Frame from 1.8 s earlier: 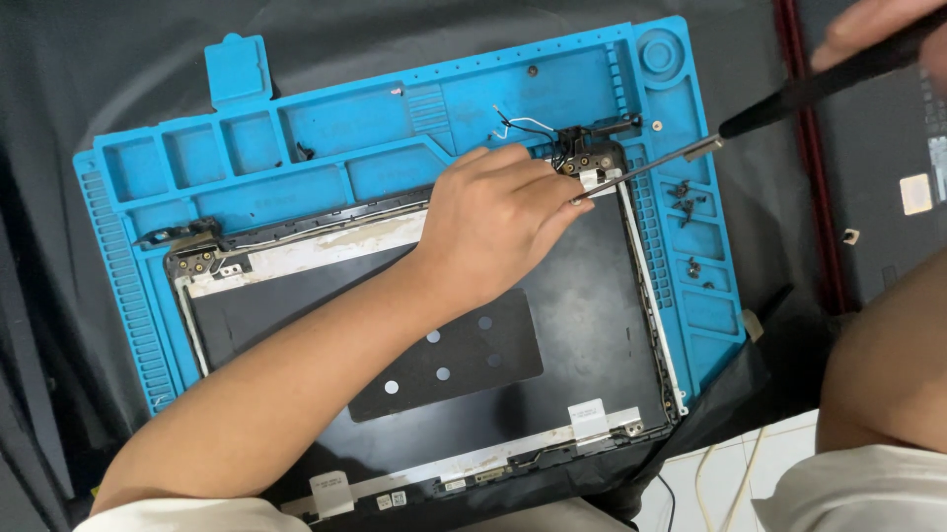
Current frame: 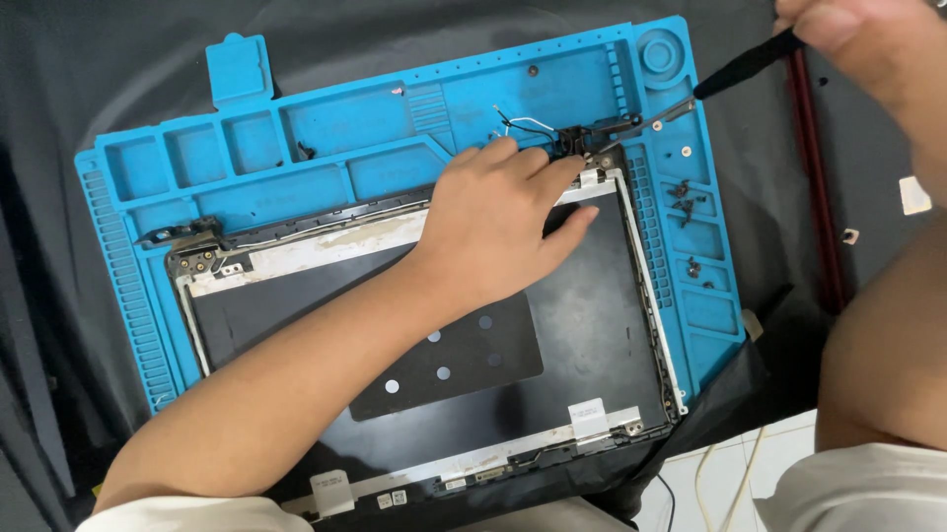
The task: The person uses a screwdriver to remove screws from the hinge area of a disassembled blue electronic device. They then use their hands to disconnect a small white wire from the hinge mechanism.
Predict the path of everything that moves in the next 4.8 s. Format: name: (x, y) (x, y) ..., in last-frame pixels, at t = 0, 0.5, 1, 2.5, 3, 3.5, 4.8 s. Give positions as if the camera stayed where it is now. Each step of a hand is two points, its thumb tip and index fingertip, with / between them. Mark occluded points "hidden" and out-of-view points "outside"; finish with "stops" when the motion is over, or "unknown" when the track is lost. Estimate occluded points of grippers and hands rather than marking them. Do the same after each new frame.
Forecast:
long screwdriver with black and blue handle: (713, 84) (709, 86) (702, 91) (675, 86) (682, 83) (673, 119) hidden
thin black wire: (533, 130) (533, 130) (533, 130) (533, 130) (533, 130) hidden (548, 110)
left hand: (586, 214)/(573, 168) (588, 209)/(561, 177) (568, 204)/(542, 190) (553, 211)/(569, 160) (551, 202)/(537, 198) (542, 197)/(537, 192) (537, 203)/(546, 148)
right hand: (828, 21)/(786, 19) (807, 35)/(762, 37) (827, 38)/(770, 34) (709, 62)/(729, 29) (734, 57)/(755, 24) (719, 106)/(774, 15) unknown

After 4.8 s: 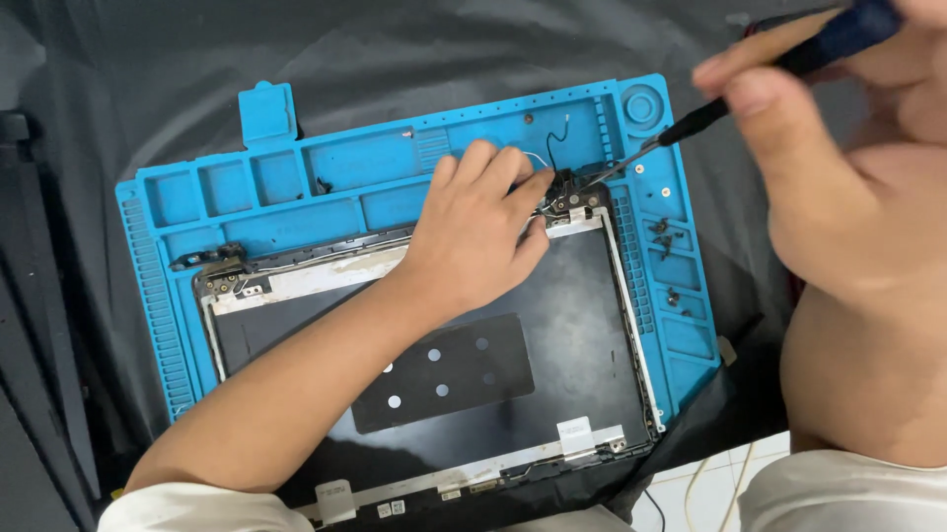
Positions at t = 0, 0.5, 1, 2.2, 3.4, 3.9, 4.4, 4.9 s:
long screwdriver with black and blue handle: hidden (693, 111) (620, 134) (638, 143) (666, 140) (637, 159) (647, 150) (652, 150)
thin black wire: (552, 145) (531, 167) hidden (555, 196) (549, 206) (557, 198) (557, 194) (566, 194)
left hand: (539, 225)/(548, 176) (540, 217)/(541, 193) (541, 228)/(552, 183) (538, 237)/(546, 217) (538, 255)/(547, 218) (538, 261)/(547, 223) (532, 258)/(540, 229) (536, 250)/(549, 219)

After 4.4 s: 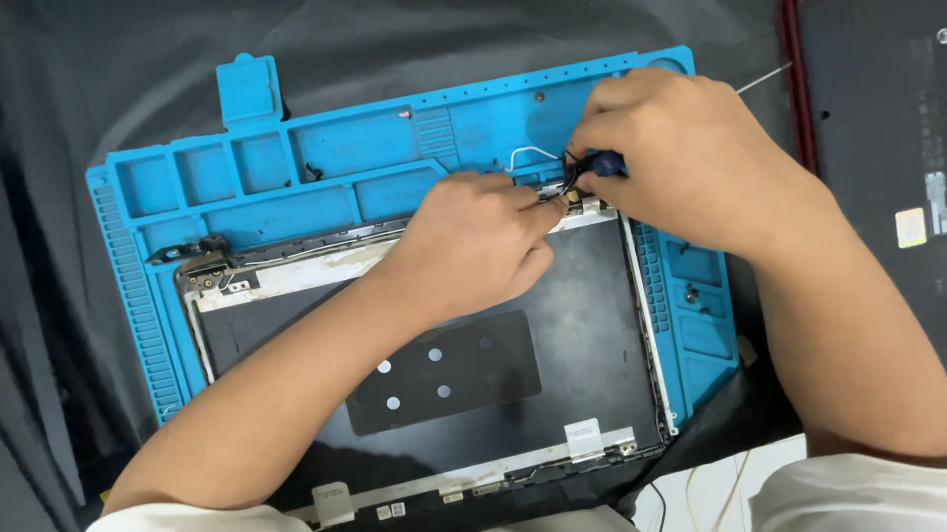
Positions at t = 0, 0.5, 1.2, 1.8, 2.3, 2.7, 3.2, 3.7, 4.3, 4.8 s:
long screwdriver with black and blue handle: (673, 124) (679, 124) (679, 127) (634, 142) (688, 126) (686, 124) (663, 125) (650, 116) (669, 108) (659, 104)
thin black wire: (570, 174) (581, 175) (564, 187) (573, 172) (544, 162) (549, 200) (548, 149) (539, 143) (562, 106) (532, 134)
left hand: (539, 244)/(549, 212) (544, 236)/(559, 201) (546, 246)/(563, 204) (546, 246)/(559, 193) (540, 240)/(560, 190) (541, 239)/(560, 191) (548, 244)/(565, 182) (550, 249)/(561, 187) (552, 238)/(565, 184) (564, 240)/(554, 182)
right hand: (591, 184)/(585, 155) (595, 180)/(588, 165) (591, 188)/(594, 164) (598, 184)/(589, 151) (594, 176)/(584, 159) (602, 189)/(584, 171) (579, 165)/(581, 154) (569, 158)/(564, 149) (578, 137)/(583, 128) (583, 146)/(570, 119)

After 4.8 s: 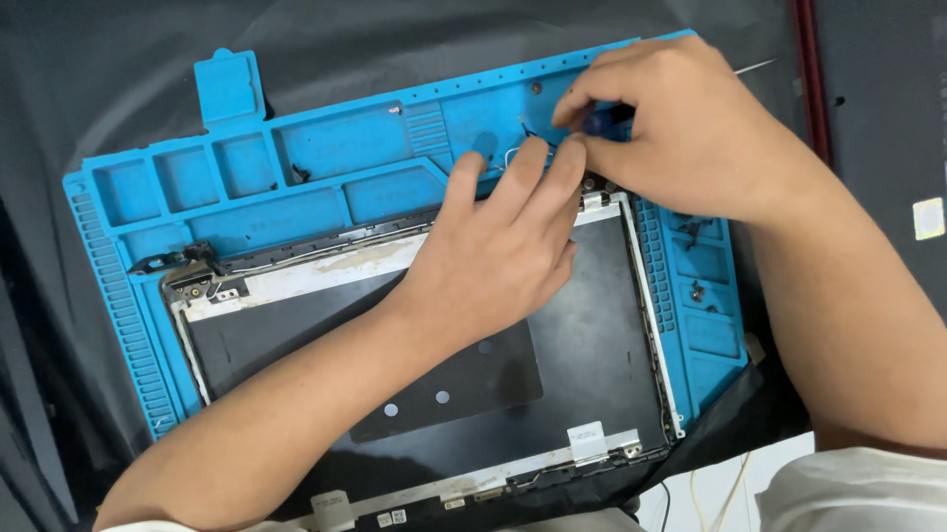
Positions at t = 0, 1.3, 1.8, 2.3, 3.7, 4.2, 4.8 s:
long screwdriver with black and blue handle: (666, 99) (865, 9) (902, 7) (826, 88) (756, 168) (745, 167) (742, 171)
thin white wire: (512, 152) (512, 152) (512, 152) (512, 152) (543, 152) (541, 151) (515, 141)
thin black wire: (530, 133) hidden hidden hidden (552, 150) (551, 148) (512, 145)
left hand: (565, 243)/(554, 184) (553, 251)/(572, 167) (542, 235)/(567, 190) (522, 246)/(561, 203) (519, 247)/(549, 209) (514, 242)/(543, 213) (527, 239)/(533, 200)
right hand: (585, 144)/(570, 116) (769, 46)/(771, 16) (766, 29)/(793, 23) (666, 146)/(678, 112) (642, 234)/(592, 197) (639, 232)/(593, 207) (636, 235)/(599, 208)

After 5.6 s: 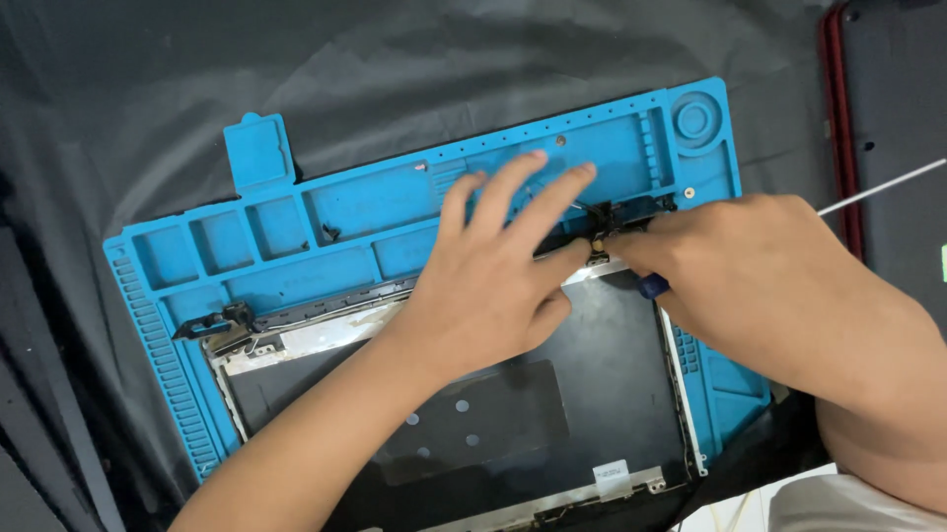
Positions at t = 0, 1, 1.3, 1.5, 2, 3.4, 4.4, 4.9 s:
long screwdriver with black and blue handle: (784, 228) (768, 236) (773, 240) (771, 240) (763, 257) (736, 237) stops
left hand: (554, 292)/(574, 257) (552, 293)/(574, 269) (548, 293)/(571, 273) (550, 298)/(574, 272) (546, 308)/(580, 264) (560, 272)/(566, 253) (549, 295)/(564, 266) (545, 298)/(570, 262)
right hand: (676, 282)/(620, 245) (663, 272)/(615, 243) (667, 273)/(621, 240) (663, 276)/(622, 245) (660, 283)/(615, 243) (658, 283)/(606, 239) stops

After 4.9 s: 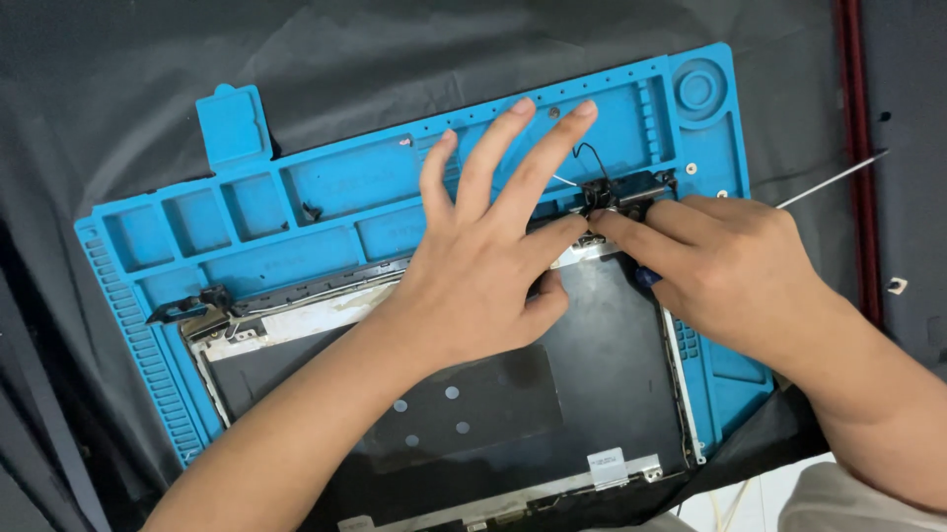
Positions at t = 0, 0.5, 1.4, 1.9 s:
thin white wire: (564, 179) (559, 175) (554, 174) (538, 176)

